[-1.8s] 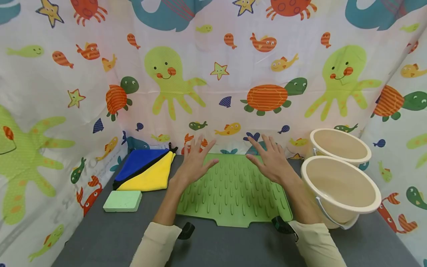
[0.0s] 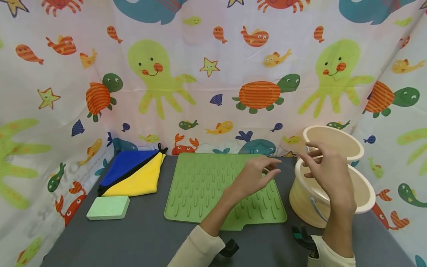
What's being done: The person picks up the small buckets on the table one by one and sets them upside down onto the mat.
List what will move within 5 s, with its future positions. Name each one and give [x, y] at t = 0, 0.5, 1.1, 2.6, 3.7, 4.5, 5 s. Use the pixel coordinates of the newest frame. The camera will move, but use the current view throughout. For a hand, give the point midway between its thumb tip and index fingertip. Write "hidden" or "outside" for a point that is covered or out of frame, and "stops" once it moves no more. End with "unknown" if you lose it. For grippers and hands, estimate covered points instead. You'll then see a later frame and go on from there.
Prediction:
small beige plastic bucket: [331, 194] [330, 191] [321, 184] [239, 152] [218, 151] [210, 152] [204, 147]
left hand: [281, 167] [301, 178] [290, 169] [212, 138] [196, 134] [195, 136] [196, 139]
right hand: [302, 149] [299, 174] [295, 191] [269, 147] [246, 145] [238, 154] [229, 148]

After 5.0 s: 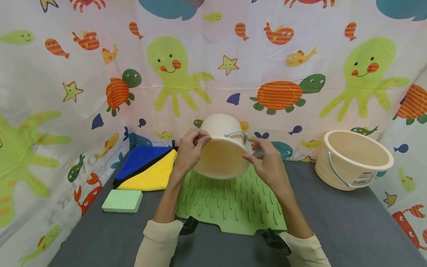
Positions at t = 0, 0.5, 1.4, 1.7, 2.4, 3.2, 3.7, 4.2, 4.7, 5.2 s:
small beige plastic bucket: [222, 147] [220, 138] [213, 142] [210, 150] [210, 166] [210, 169] stops
left hand: [212, 139] [210, 146] [203, 166] [202, 171] [200, 152] [200, 153] [206, 156] stops
right hand: [246, 149] [237, 149] [231, 166] [233, 172] [225, 195] [228, 161] [226, 159] [226, 160] [242, 158] [271, 149]

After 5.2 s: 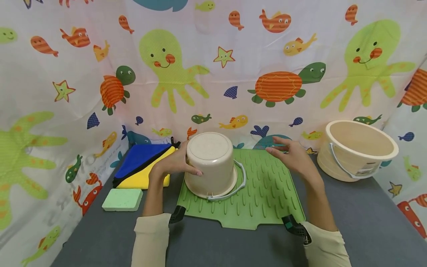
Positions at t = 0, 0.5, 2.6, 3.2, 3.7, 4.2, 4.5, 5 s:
small beige plastic bucket: [357, 151] [357, 151] [330, 157] [329, 157] [326, 160] [327, 161] [328, 158] [313, 152]
left hand: [206, 154] [206, 154] [204, 154] [203, 154] [202, 153] [200, 152] [199, 140] [257, 146]
right hand: [270, 143] [301, 138] [342, 157] [361, 160] [360, 160] [358, 166] [366, 158] [352, 144]

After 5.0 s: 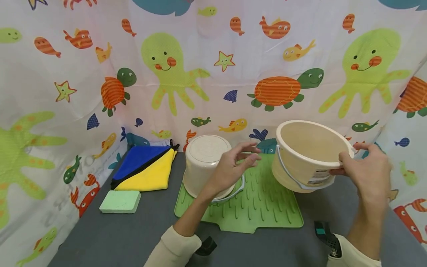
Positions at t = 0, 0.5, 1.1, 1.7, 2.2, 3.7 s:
small beige plastic bucket: [311, 156] [285, 154] [286, 139] [286, 147] [288, 141] [276, 174]
left hand: [257, 148] [259, 156] [258, 156] [264, 165] [259, 153] [255, 196]
right hand: [349, 148] [316, 144] [316, 141] [312, 136] [316, 142] [298, 170]

